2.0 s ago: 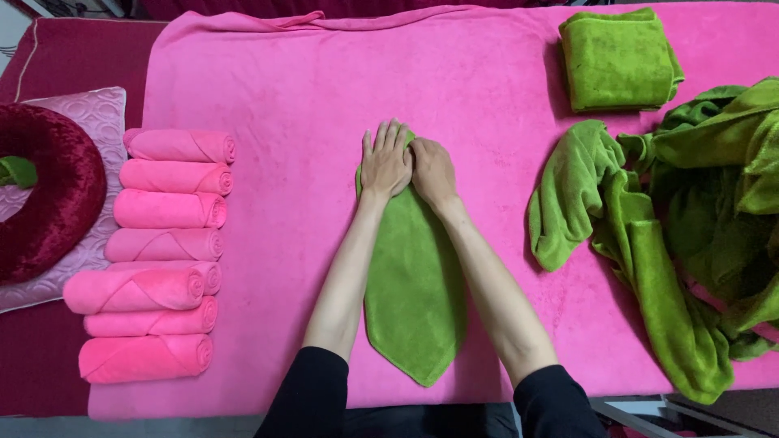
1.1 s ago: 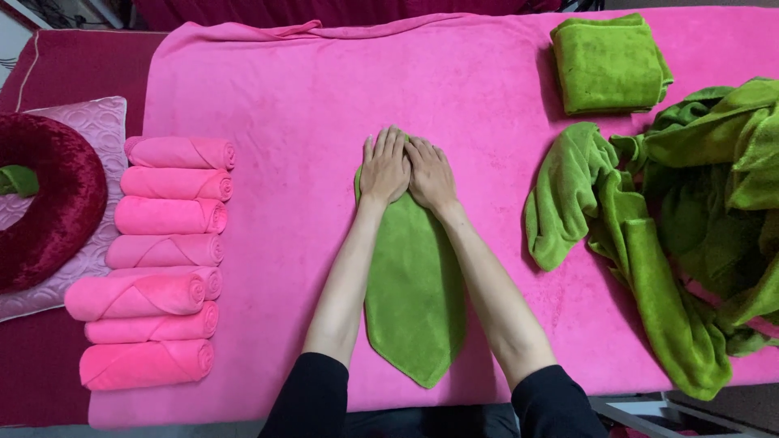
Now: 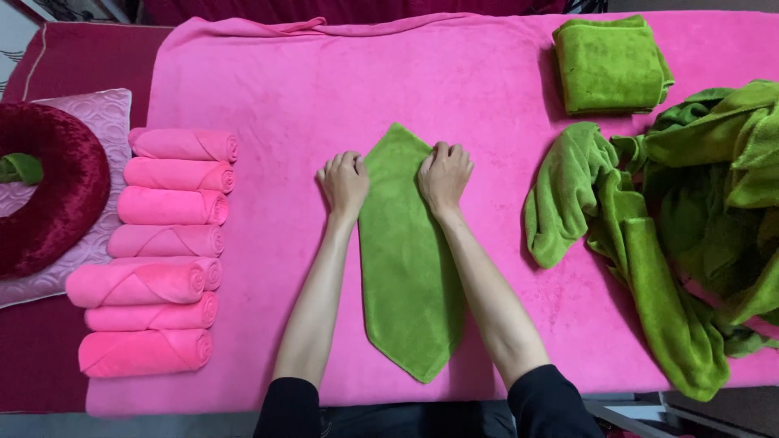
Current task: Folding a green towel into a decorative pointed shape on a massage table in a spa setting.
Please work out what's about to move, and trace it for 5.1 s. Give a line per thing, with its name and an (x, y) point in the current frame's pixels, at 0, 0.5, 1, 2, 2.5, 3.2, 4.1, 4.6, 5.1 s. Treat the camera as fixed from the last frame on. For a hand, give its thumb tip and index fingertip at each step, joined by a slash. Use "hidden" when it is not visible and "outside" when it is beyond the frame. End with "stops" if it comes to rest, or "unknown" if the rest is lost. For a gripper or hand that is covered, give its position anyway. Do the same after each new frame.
left hand: (362, 160)/(361, 159) (369, 165)/(362, 164) (371, 165)/(366, 160) (409, 159)/(409, 134) (413, 163)/(406, 132) (412, 156)/(406, 130) (408, 156)/(410, 136) (406, 154)/(404, 139) (413, 191)/(400, 170)
right hand: (434, 158)/(436, 151) (432, 153)/(438, 151) (431, 154)/(439, 153) (416, 160)/(411, 151) (415, 160)/(409, 145) (414, 159)/(411, 145) (411, 159)/(406, 143) (415, 160)/(411, 147) (421, 195)/(419, 176)

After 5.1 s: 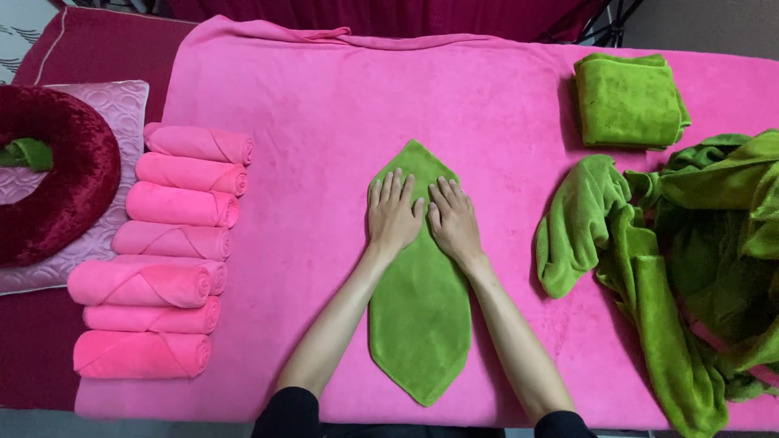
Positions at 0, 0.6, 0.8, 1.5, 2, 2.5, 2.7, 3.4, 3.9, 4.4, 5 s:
left hand: (423, 200)/(412, 178) (416, 195)/(395, 171) (409, 192)/(387, 169) (428, 172)/(424, 143) (411, 198)/(403, 175) (418, 241)/(404, 216) (419, 241)/(404, 215) (419, 242)/(401, 212) (417, 244)/(400, 220) (424, 253)/(418, 234) (424, 281)/(421, 258)
right hand: (431, 205)/(430, 186) (432, 201)/(440, 177) (432, 201)/(444, 177) (431, 204)/(434, 181) (426, 194)/(433, 171) (429, 238)/(441, 214) (428, 237)/(440, 213) (429, 239)/(442, 213) (438, 240)/(445, 221) (432, 258)/(434, 242) (429, 284)/(431, 263)

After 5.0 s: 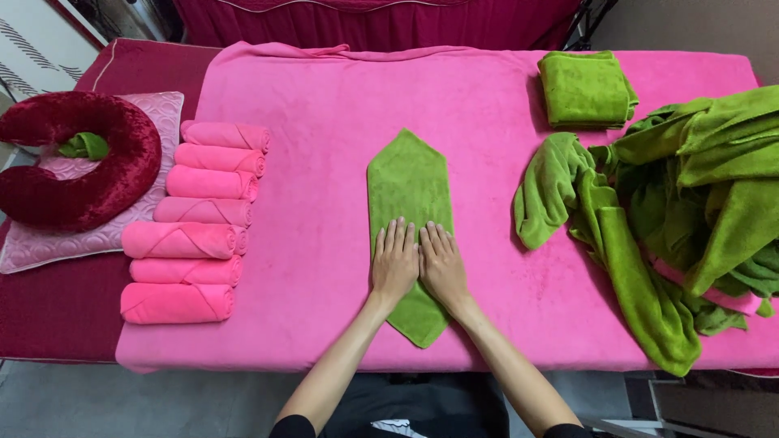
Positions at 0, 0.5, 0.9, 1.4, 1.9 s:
left hand: (416, 245)/(412, 225) (416, 264)/(416, 238) (418, 287)/(420, 260) (418, 310)/(421, 281) (428, 268)/(424, 242)
right hand: (420, 248)/(421, 229) (420, 265)/(421, 241) (421, 285)/(421, 259) (423, 303)/(423, 278) (408, 335)/(413, 303)

